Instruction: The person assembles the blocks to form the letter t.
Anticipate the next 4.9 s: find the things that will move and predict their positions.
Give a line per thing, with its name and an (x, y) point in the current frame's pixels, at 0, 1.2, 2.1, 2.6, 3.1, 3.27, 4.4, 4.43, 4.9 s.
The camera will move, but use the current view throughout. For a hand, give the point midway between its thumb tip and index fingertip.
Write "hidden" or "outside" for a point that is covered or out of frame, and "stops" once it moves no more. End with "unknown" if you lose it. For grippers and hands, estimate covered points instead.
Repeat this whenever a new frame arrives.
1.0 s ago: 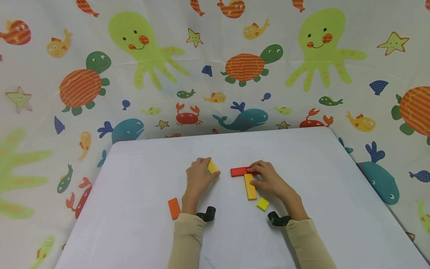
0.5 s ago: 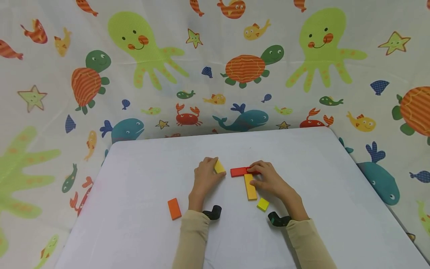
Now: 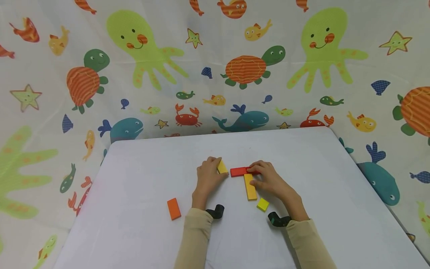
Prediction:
short yellow rectangular block: (222, 167) (225, 165) (226, 162) (228, 161) (231, 160) (232, 160) (241, 160) stops
left hand: (221, 166) (224, 164) (223, 162) (225, 164) (229, 164) (230, 164) (238, 167) stops

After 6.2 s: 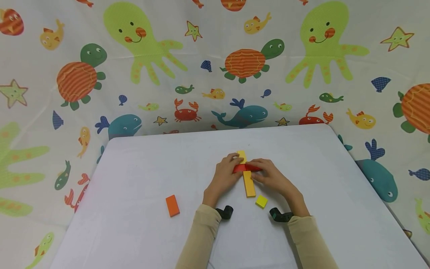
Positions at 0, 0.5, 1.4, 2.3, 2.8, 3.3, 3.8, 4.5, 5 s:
left hand: (240, 166) (241, 167) (241, 167) (233, 164) (227, 161) (235, 165) stops

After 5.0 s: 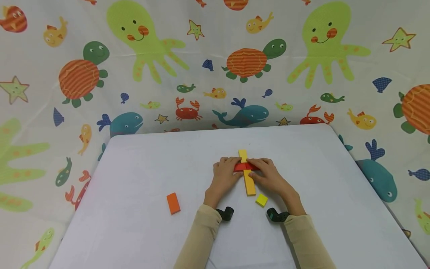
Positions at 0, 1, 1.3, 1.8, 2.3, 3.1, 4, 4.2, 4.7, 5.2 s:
left hand: (239, 166) (224, 170) (221, 172) (225, 173) (228, 170) (240, 166) stops
right hand: (245, 168) (245, 168) (245, 168) (245, 168) (245, 168) (245, 168) (250, 166) (254, 166) (261, 178) (258, 193)

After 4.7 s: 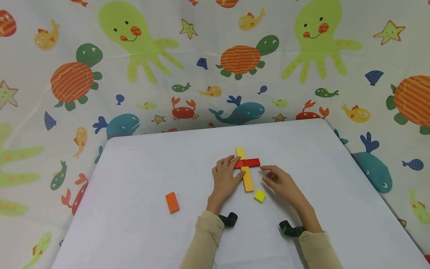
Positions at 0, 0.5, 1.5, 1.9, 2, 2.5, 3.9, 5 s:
right hand: (258, 175) (255, 189) (251, 198) stops

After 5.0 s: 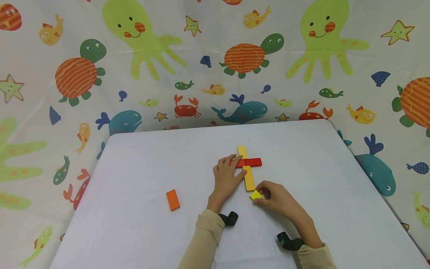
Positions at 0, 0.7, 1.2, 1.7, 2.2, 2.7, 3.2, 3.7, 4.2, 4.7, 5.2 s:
right hand: (251, 199) (252, 199) (256, 179) (249, 158) (245, 161) stops

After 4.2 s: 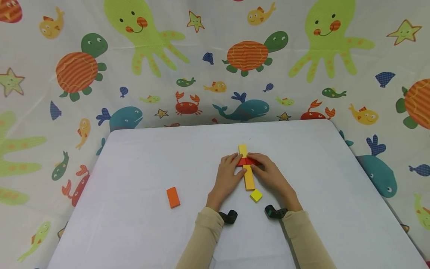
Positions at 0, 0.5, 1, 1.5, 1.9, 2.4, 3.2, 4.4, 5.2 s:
orange rectangular block: (173, 197) (173, 197) (173, 197) (173, 197) (173, 197) (173, 196) (173, 195) (176, 196) (205, 189)

